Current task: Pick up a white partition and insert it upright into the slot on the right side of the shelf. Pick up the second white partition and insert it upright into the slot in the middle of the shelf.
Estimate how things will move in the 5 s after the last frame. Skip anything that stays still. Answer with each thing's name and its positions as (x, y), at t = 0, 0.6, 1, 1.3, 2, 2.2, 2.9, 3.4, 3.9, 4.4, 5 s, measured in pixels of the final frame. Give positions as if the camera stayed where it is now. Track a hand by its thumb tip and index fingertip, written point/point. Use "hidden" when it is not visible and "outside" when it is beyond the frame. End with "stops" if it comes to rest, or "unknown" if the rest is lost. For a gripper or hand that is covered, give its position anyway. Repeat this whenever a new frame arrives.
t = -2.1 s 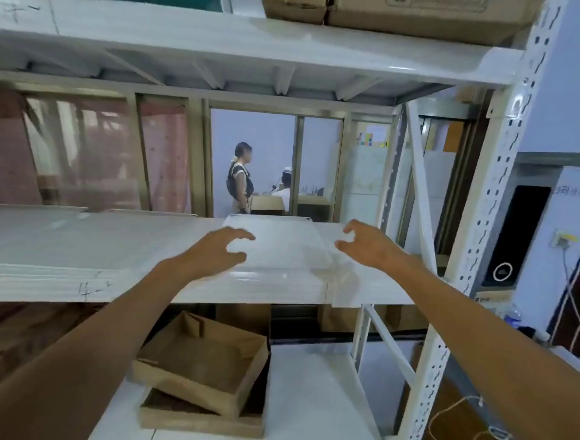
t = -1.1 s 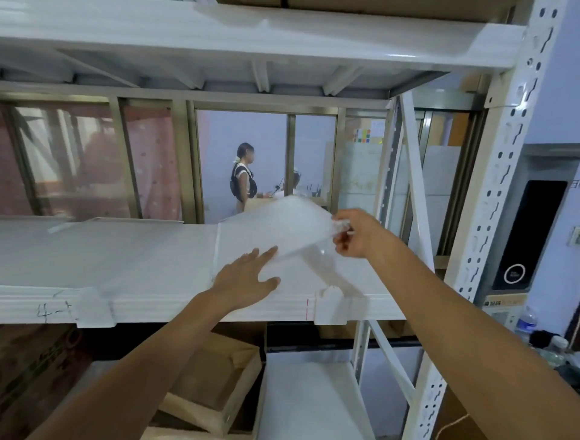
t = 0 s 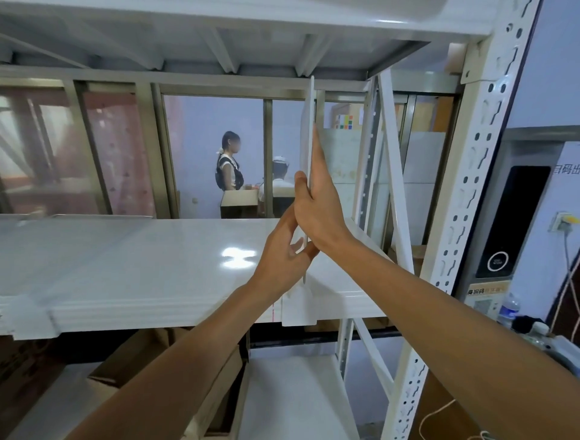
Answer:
white translucent partition panel: (307, 172) (303, 172) (302, 171) (301, 172) (298, 183) (298, 183) (330, 187) stops
white translucent partition panel: (56, 249) (56, 249) (56, 249) (56, 249) (56, 249) (56, 249) (56, 249) (28, 258) (86, 188) (130, 150) (117, 146)
left hand: (324, 237)/(310, 203) (324, 240)/(305, 201) (324, 240)/(305, 200) (321, 240)/(302, 202) (306, 269)/(301, 248) (313, 266)/(290, 213) (39, 262)/(36, 219) outside outside (7, 140)/(1, 104) outside
right hand: (299, 173)/(315, 131) (299, 174)/(315, 135) (299, 176)/(315, 138) (295, 177)/(313, 137) (291, 202)/(303, 165) (296, 198)/(318, 152) (103, 225)/(94, 190) (72, 230)/(58, 208) (13, 251)/(19, 229) outside/(8, 207) outside/(7, 197)

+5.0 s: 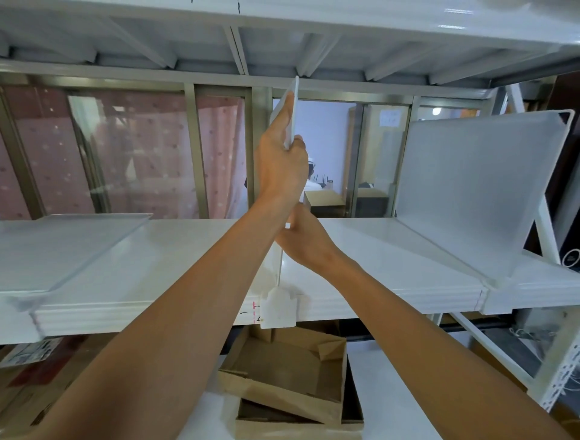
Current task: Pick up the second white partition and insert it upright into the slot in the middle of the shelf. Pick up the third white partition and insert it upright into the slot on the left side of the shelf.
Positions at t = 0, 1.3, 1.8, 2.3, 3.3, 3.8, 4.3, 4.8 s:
white translucent partition panel: (290, 150) (281, 175) (277, 189) stops
white translucent partition panel: (56, 249) (56, 249) (56, 249) (85, 251) (155, 165) (169, 176) (162, 175) (179, 168)
left hand: (296, 142)/(287, 104) (291, 210)/(277, 153) (101, 289)/(111, 246) outside outside outside outside (6, 221)/outside
right hand: (268, 220)/(270, 198) (261, 262)/(268, 237) (198, 294)/(181, 275) (87, 312)/(59, 302) outside outside/(17, 208) outside outside/(9, 257)

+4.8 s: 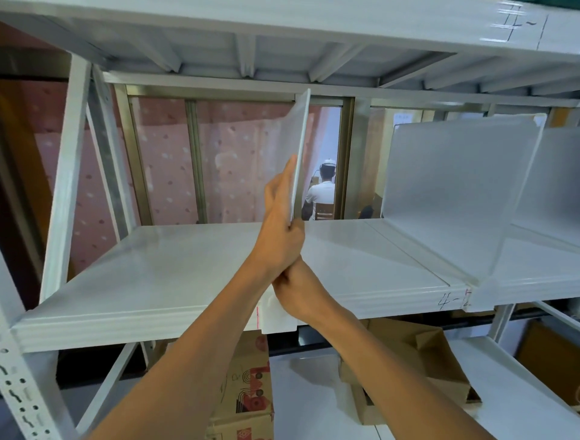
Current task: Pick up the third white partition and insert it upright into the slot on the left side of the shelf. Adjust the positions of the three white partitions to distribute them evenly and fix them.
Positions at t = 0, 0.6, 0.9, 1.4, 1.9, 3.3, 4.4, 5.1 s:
white translucent partition panel: (290, 172) (285, 178) (280, 178) (278, 181) (279, 187) (241, 183) (219, 186) (219, 186)
left hand: (294, 222)/(292, 161) (284, 241)/(281, 176) (284, 247)/(280, 183) (287, 274)/(269, 230) (289, 337)/(291, 300) (232, 342)/(243, 300) (398, 337)/(397, 299) (484, 318)/(497, 278)
right hand: (271, 265)/(267, 255) (269, 279)/(260, 268) (271, 281)/(259, 275) (261, 300)/(276, 246) (298, 327)/(292, 285) (312, 325)/(299, 287) (402, 325)/(395, 297) (504, 309)/(495, 277)

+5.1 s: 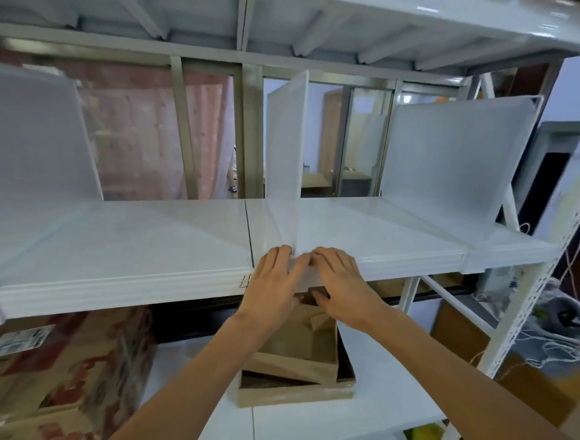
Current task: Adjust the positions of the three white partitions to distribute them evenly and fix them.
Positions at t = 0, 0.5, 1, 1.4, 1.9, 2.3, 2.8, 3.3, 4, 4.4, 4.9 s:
white translucent partition panel: (285, 159) (281, 160) (268, 162) (254, 159) (244, 159) (240, 159) (243, 158) (242, 157) (231, 163) stops
left hand: (295, 301)/(305, 258) (289, 297)/(299, 261) (277, 298)/(284, 265) (264, 294)/(269, 265) (255, 298)/(262, 264) (249, 298)/(256, 263) (257, 300)/(260, 262) (254, 298)/(257, 260) (419, 275)/(411, 248) (470, 279)/(469, 254) (484, 274)/(485, 240)
right hand: (312, 291)/(306, 258) (320, 291)/(309, 258) (319, 287)/(310, 255) (321, 287)/(310, 255) (319, 287)/(311, 254) (317, 287)/(310, 255) (317, 286)/(311, 254) (318, 289)/(312, 256) (429, 272)/(420, 249) (498, 263)/(491, 245) (503, 268)/(487, 236)

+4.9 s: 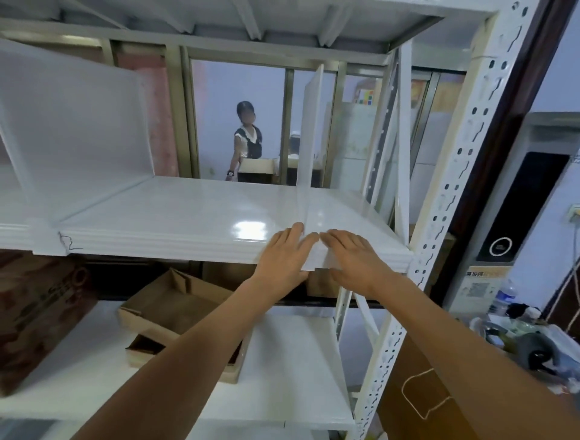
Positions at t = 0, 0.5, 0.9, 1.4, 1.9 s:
white translucent partition panel: (309, 150) (280, 148) (276, 147) (272, 143) (271, 145)
left hand: (308, 273)/(314, 236) (276, 273)/(280, 237) (271, 270)/(274, 238) (270, 269)/(270, 239) (268, 269)/(268, 239)

